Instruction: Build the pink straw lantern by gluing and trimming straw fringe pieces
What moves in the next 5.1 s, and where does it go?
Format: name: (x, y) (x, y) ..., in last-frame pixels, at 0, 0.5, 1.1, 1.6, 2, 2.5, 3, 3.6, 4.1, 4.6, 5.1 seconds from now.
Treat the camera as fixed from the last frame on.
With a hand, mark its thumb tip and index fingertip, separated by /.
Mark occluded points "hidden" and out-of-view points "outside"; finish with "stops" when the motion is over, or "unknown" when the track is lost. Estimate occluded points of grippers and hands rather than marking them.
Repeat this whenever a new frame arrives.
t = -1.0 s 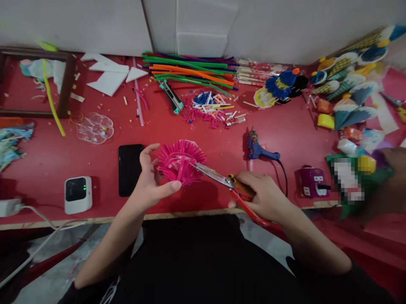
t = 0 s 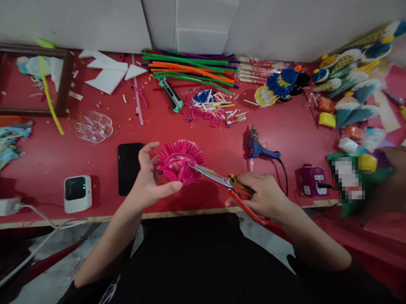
pink straw lantern: (181, 162) (180, 161) (178, 157) (176, 155) (174, 154) (172, 152) (174, 154) (176, 156) (176, 156) (175, 154) (178, 157)
scissors with red and yellow handles: (230, 183) (239, 180) (235, 181) (231, 184) (241, 198) (235, 182) (233, 181) (232, 183) (231, 184) (238, 181) (234, 181)
left hand: (182, 184)/(160, 147) (180, 181)/(159, 148) (164, 174)/(161, 149) (175, 181)/(163, 152) unknown
right hand: (224, 199)/(242, 194) (228, 192)/(252, 192) (225, 199)/(243, 194) (225, 199)/(240, 194) (233, 201)/(244, 191) (233, 190)/(241, 182) (234, 190)/(241, 183) (230, 194)/(238, 187) (227, 196)/(241, 191) (236, 188)/(243, 183) (231, 193)/(244, 187)

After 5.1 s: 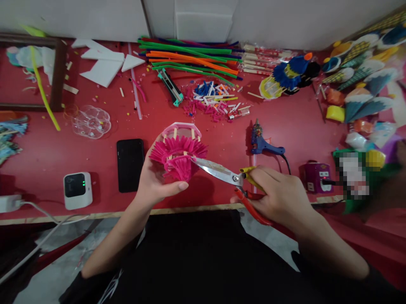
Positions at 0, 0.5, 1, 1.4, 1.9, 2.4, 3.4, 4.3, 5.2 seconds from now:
pink straw lantern: (178, 154) (179, 151) (175, 150) (184, 155) stops
scissors with red and yellow handles: (236, 178) (234, 177) (226, 163) (222, 173) stops
left hand: (189, 186)/(170, 149) (186, 181)/(160, 138) (155, 163)/(154, 140) (179, 178)/(163, 134) (187, 181)/(163, 134) (186, 182)/(162, 134) (186, 180)/(165, 135) (185, 179)/(166, 137) (186, 174)/(166, 137)
right hand: (233, 190)/(247, 184) (232, 187)/(245, 186) (228, 175)/(233, 176) (209, 170)/(207, 170) (194, 170)/(197, 164) (196, 168)/(195, 165) (202, 162)/(197, 163) (199, 161)/(198, 167) (198, 166)/(198, 162)

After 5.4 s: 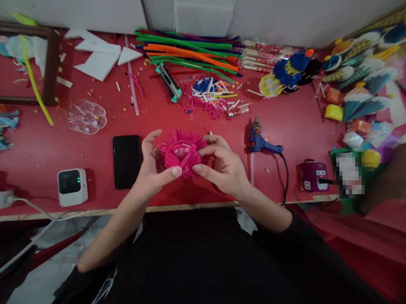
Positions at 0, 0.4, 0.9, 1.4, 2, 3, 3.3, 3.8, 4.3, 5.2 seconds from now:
pink straw lantern: (183, 153) (189, 148) (188, 149) (187, 149) (189, 142) (191, 139) (192, 138) (189, 146) (186, 146) (164, 140)
left hand: (180, 169)/(162, 134) (148, 136)/(166, 143) (178, 153)/(173, 147) (178, 151)/(174, 145) (175, 153)/(173, 144) (150, 133)/(169, 143) (155, 136)/(172, 143) (168, 153)/(165, 139) (173, 161)/(163, 136) (145, 145)/(146, 130)
right hand: (192, 169)/(193, 158) (213, 144)/(204, 139) (206, 152)/(202, 144) (204, 157)/(201, 148) (211, 150)/(204, 140) (208, 152)/(212, 140) (212, 146)/(212, 134) (204, 161)/(205, 144) (201, 164)/(201, 148) (264, 156)/(264, 138)

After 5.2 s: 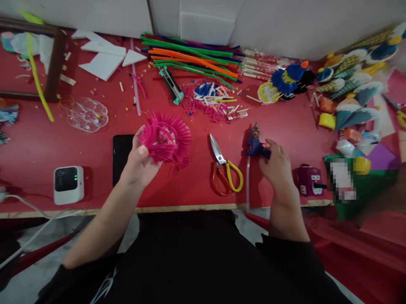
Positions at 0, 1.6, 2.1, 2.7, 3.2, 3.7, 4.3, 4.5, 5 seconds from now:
pink straw lantern: (166, 139) (167, 134) (181, 146) (182, 138) (177, 140) (188, 150) stops
blue hot glue gun: (256, 145) (248, 152) (234, 156) (229, 159) (224, 173) (236, 171) (231, 170) stops
left hand: (148, 143)/(148, 129) (128, 120)/(157, 122) (160, 127)/(180, 128) (184, 166)/(171, 131) (189, 163)/(186, 143) (190, 171)/(180, 141) (192, 172)/(185, 144) (192, 171)/(183, 144) (191, 170)/(181, 145)
right hand: (261, 160)/(261, 142) (222, 156)/(224, 152) (212, 169)/(209, 159) (211, 174)/(206, 161) (205, 187)/(198, 172) (220, 164)/(220, 165) (222, 162)/(221, 168) (221, 163)/(221, 169) (219, 167)/(222, 172)

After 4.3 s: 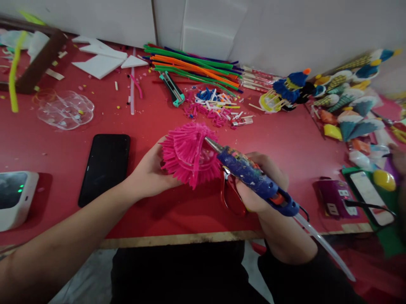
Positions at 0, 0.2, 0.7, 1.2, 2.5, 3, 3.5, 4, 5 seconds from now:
pink straw lantern: (191, 154) (191, 153) (191, 152) (190, 147) (185, 143) (190, 149) (191, 152) (189, 149) (183, 140)
blue hot glue gun: (252, 176) (253, 176) (250, 179) (248, 185) (256, 171) (258, 174) (256, 173) (255, 171) (253, 171)
left hand: (196, 180)/(186, 143) (196, 178)/(185, 144) (195, 178)/(182, 144) (195, 176)/(178, 143) (187, 173)/(173, 135) (190, 174)/(182, 140) (192, 174)/(185, 140) (189, 173)/(182, 140) (186, 170)/(173, 135)
right hand: (237, 166)/(238, 174) (236, 167)/(238, 175) (233, 174)/(239, 180) (231, 182)/(240, 186) (239, 171)/(245, 178) (240, 171)/(247, 179) unknown

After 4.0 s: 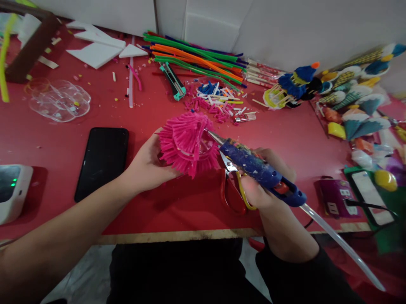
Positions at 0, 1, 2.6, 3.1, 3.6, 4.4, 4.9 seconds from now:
pink straw lantern: (189, 144) (183, 135) (180, 132) (181, 132) (178, 128) (154, 121) (153, 119)
blue hot glue gun: hidden hidden (248, 175) (245, 173) (243, 171) (287, 159) (298, 158)
left hand: (189, 170)/(182, 135) (186, 166)/(172, 130) (194, 176)/(165, 123) (189, 169)/(166, 130) (191, 168)/(166, 128) (168, 137)/(151, 121) (166, 137)/(149, 120)

